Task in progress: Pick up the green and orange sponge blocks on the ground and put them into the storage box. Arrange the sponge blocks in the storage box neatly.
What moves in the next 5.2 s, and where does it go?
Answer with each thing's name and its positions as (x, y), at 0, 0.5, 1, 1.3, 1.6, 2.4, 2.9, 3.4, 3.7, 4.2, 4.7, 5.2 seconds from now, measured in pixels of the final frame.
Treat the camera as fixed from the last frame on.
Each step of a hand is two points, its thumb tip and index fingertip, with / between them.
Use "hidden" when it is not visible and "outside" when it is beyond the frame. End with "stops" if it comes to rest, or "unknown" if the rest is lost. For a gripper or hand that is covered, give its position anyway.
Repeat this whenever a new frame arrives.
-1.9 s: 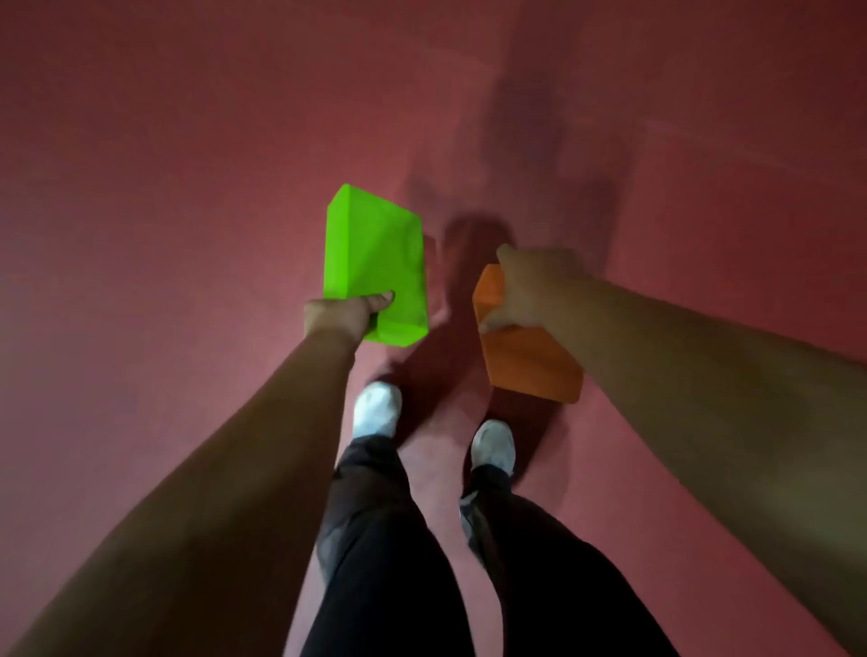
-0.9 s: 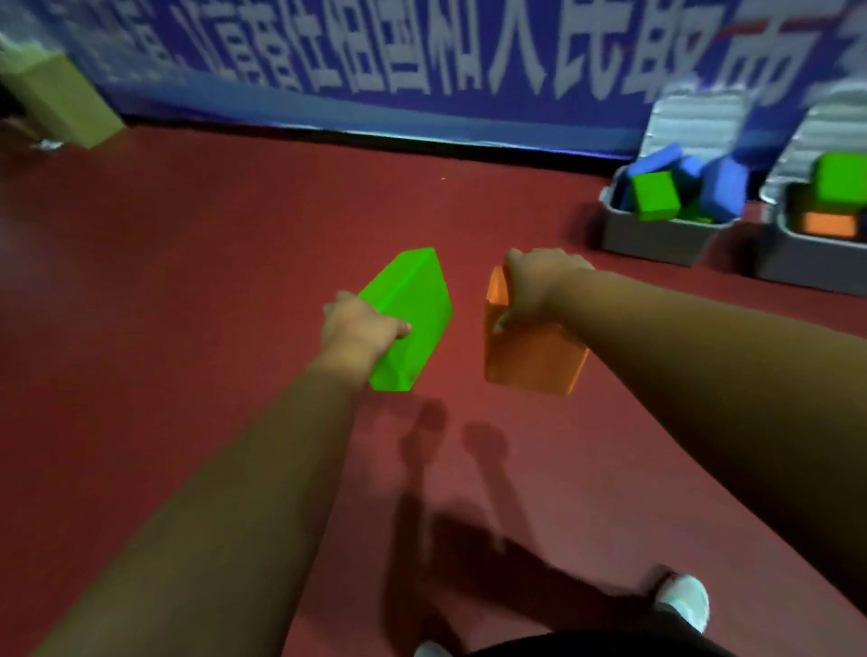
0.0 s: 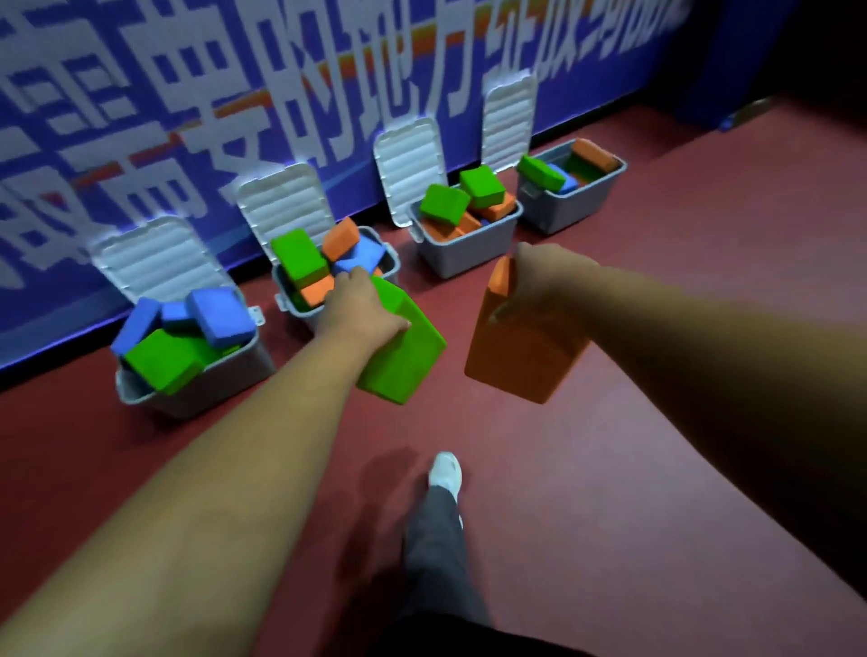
green sponge block: (400, 341) (505, 177) (576, 122) (606, 108) (612, 110) (585, 127) (566, 150) (568, 155) (568, 157) (568, 157) (564, 157) (556, 161)
orange sponge block: (523, 339) (588, 176) (650, 128) (666, 99) (659, 95) (604, 117) (578, 141) (578, 148) (578, 151) (576, 153) (576, 154) (570, 156)
left hand: (412, 325)/(365, 288) (519, 162)/(495, 136) (588, 109)/(567, 92) (615, 96)/(591, 88) (616, 97)/(589, 94) (588, 124)/(568, 129) (576, 152)/(558, 155) (576, 167)/(564, 161) (561, 162)/(550, 158) (559, 159)/(539, 170) (565, 149)/(549, 155) (559, 155)/(542, 163)
right hand: (486, 327)/(516, 278) (569, 152)/(603, 131) (637, 104)/(663, 95) (655, 80)/(675, 73) (652, 82)/(667, 73) (610, 109)/(615, 105) (582, 147)/(589, 136) (584, 149)/(587, 146) (580, 147)/(582, 140) (578, 147)/(580, 149) (580, 144)/(578, 145) (576, 148)/(576, 153)

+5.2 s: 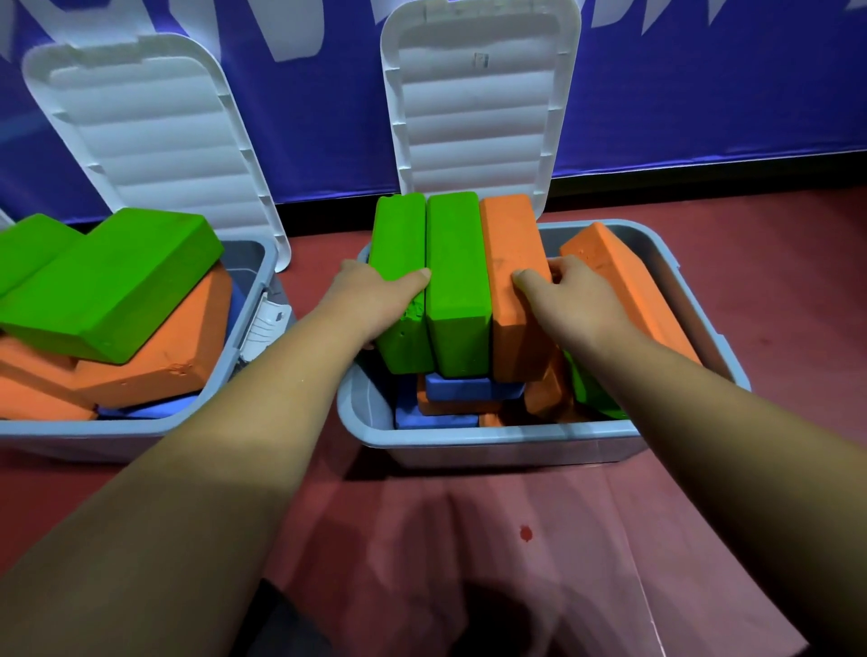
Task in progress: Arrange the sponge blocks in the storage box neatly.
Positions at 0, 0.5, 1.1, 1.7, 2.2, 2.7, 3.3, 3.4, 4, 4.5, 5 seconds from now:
green sponge block: (458, 280) (447, 241) (321, 260) (340, 241) (402, 217) stops
orange sponge block: (518, 284) (518, 242) (366, 166) (374, 150) (361, 147) (369, 168) stops
green sponge block: (401, 282) (380, 245) (339, 287) (366, 275) (378, 270) (417, 254) stops
orange sponge block: (634, 291) (634, 291) (634, 291) (634, 291) (634, 291) (612, 323) (599, 241) (579, 214) (507, 19) (347, 73) (354, 89)
left hand: (434, 269)/(387, 273) (413, 250)/(383, 227) (287, 246)/(310, 244) (316, 231)/(344, 248) (311, 246)/(344, 272) (453, 328)/(458, 339) (564, 253)/(555, 271) (563, 196)/(555, 221) outside/(376, 39) (252, 89)/(260, 148) (342, 188)/(337, 216)
right hand: (523, 269)/(531, 284) (547, 205)/(529, 212) (362, 237)/(337, 184) (357, 206)/(326, 149) (379, 205)/(338, 144) (563, 277)/(573, 247) (600, 305)/(640, 267) (597, 292)/(627, 228) (580, 123)/(657, 22) (428, 137)/(446, 46) (476, 208)/(470, 193)

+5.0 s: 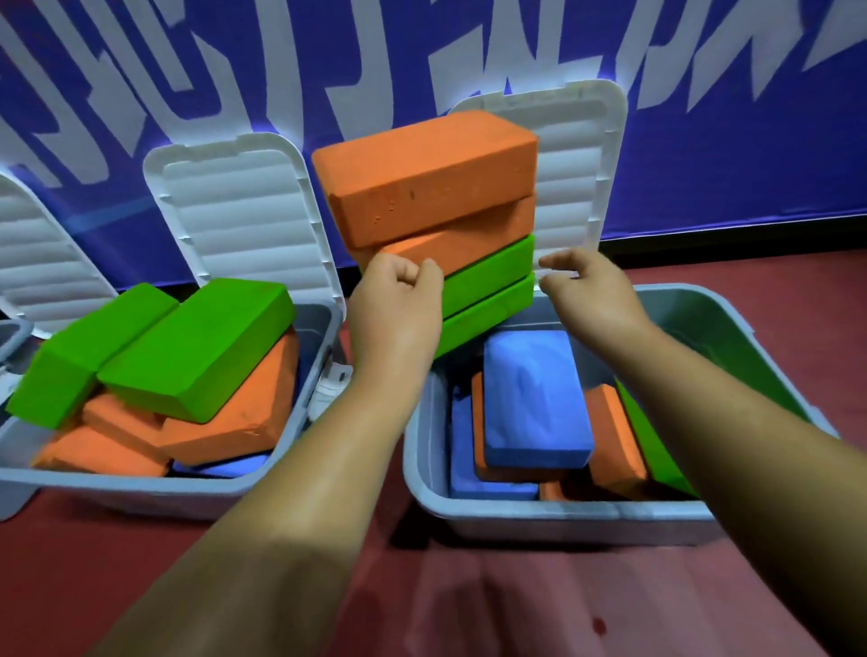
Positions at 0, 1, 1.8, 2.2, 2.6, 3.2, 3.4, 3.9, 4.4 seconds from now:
chipped green sponge block: (657, 440) (669, 402) (714, 389) (746, 349) (756, 341) (738, 325) (720, 325) (710, 344) (696, 352)
orange sponge block: (614, 439) (628, 442) (682, 451) (697, 443) (739, 450) (742, 451) (752, 449) (772, 447) (778, 443)
left hand: (424, 265)/(419, 290) (604, 436)/(592, 403) (683, 451)/(636, 364) (705, 440)/(635, 389) (730, 438)/(674, 380) (723, 453)/(659, 385) (736, 455)/(665, 383) (748, 451)/(667, 394) (747, 455)/(687, 404)
right hand: (547, 279)/(538, 264) (665, 450)/(685, 366) (724, 387)/(763, 345) (774, 297)/(819, 276) (773, 275)/(813, 263) (746, 302)/(796, 280) (719, 293)/(759, 289) (701, 338)/(713, 307) (686, 359)/(695, 330)

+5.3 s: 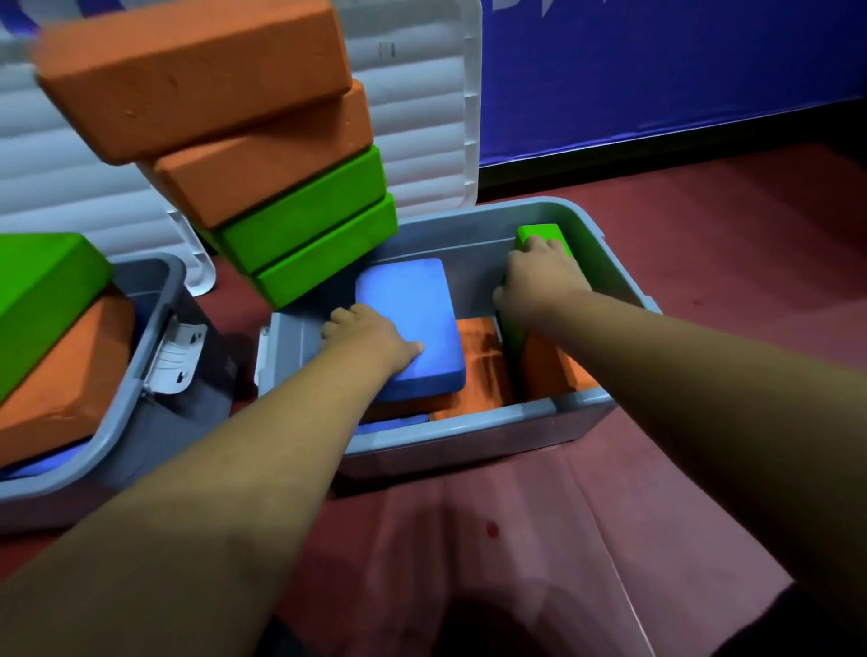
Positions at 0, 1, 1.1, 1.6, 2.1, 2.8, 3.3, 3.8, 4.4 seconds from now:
chipped green sponge block: (538, 271) (521, 252) stops
blue sponge block: (410, 325) (512, 303) (519, 311) (515, 333) (505, 329) (497, 331) (445, 338) (384, 349) (391, 345)
orange sponge block: (413, 404) (393, 334) (394, 334) (387, 345) (379, 331) (351, 348) (338, 356) (328, 336) (328, 336)
left hand: (424, 343)/(354, 319) (441, 397)/(452, 373) (439, 398)/(451, 375) (401, 413)/(430, 379) (422, 385)/(399, 339) (375, 359)/(370, 327) (387, 327)/(386, 319) (413, 309)/(384, 262) (412, 303)/(401, 257)
right hand: (492, 290)/(514, 283) (529, 240)/(544, 251) (510, 254)/(528, 256) (481, 292)/(510, 226) (481, 284)/(517, 262) (470, 284)/(508, 260) (434, 261)/(475, 256) (438, 297)/(415, 293) (448, 357)/(456, 313)

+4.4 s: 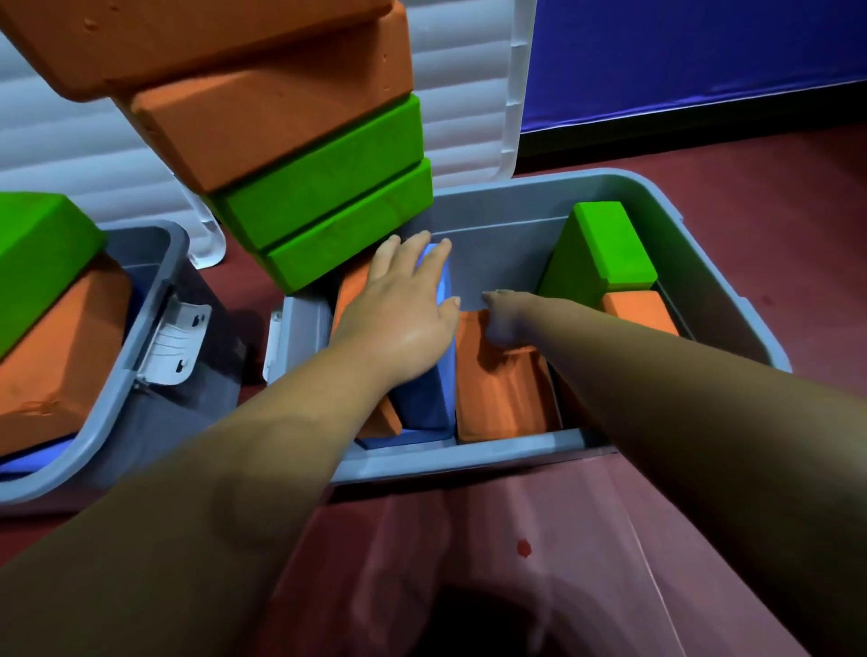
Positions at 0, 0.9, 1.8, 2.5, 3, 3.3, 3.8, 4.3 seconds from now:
blue sponge block: (425, 345) (419, 352) (415, 341) (421, 352) (472, 260) (548, 191) (582, 213) (551, 252)
orange sponge block: (503, 379) (499, 385) (500, 378) (580, 381) stops
left hand: (450, 294)/(438, 236) (452, 303)/(429, 229) (450, 308)/(409, 229) (459, 309)/(392, 238) (499, 239)/(407, 195) (543, 182)/(482, 160) (568, 202)/(543, 226) (540, 296)/(535, 320)
right hand: (482, 352)/(491, 301) (489, 370)/(506, 320) (470, 340)/(511, 289) (534, 361)/(587, 289) (534, 279)/(552, 287) (580, 145)/(539, 213) (606, 161)/(581, 230) (559, 260)/(565, 244)

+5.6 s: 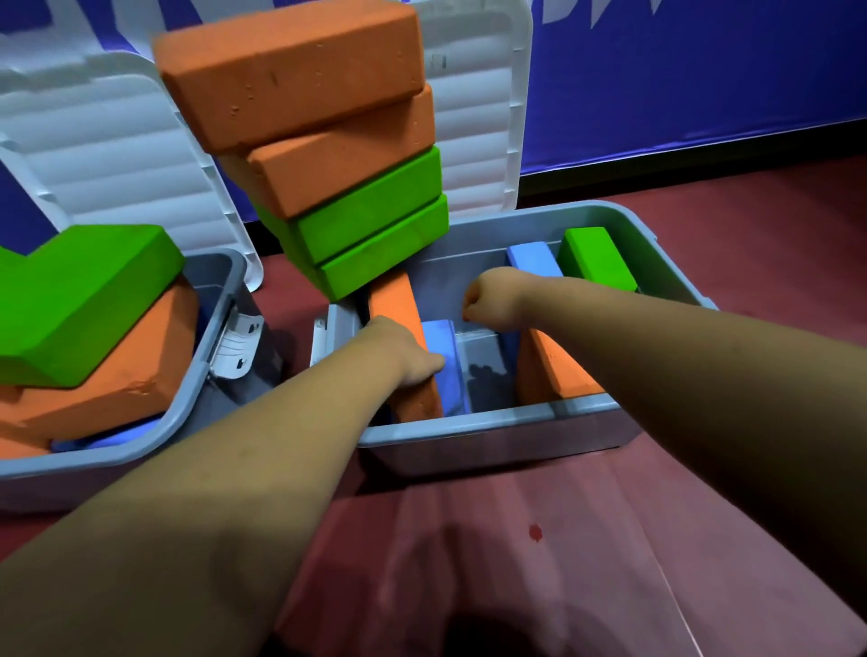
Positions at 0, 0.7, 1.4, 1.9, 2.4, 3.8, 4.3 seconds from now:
orange sponge block: (404, 341) (502, 338) (525, 361) stops
blue sponge block: (442, 366) (442, 366) (442, 366) (442, 366) (424, 374) (451, 347) (505, 224)
left hand: (440, 353)/(391, 342) (475, 277)/(465, 303) (496, 334)/(495, 346) (428, 352)/(418, 359) (424, 386)/(392, 383) (479, 297)/(422, 286) (494, 225)/(471, 183)
right hand: (474, 307)/(477, 316) (489, 273)/(508, 310) (501, 316)/(524, 315) (488, 297)/(498, 298) (476, 321)/(483, 323) (489, 316)/(488, 320) (536, 174)/(514, 205)

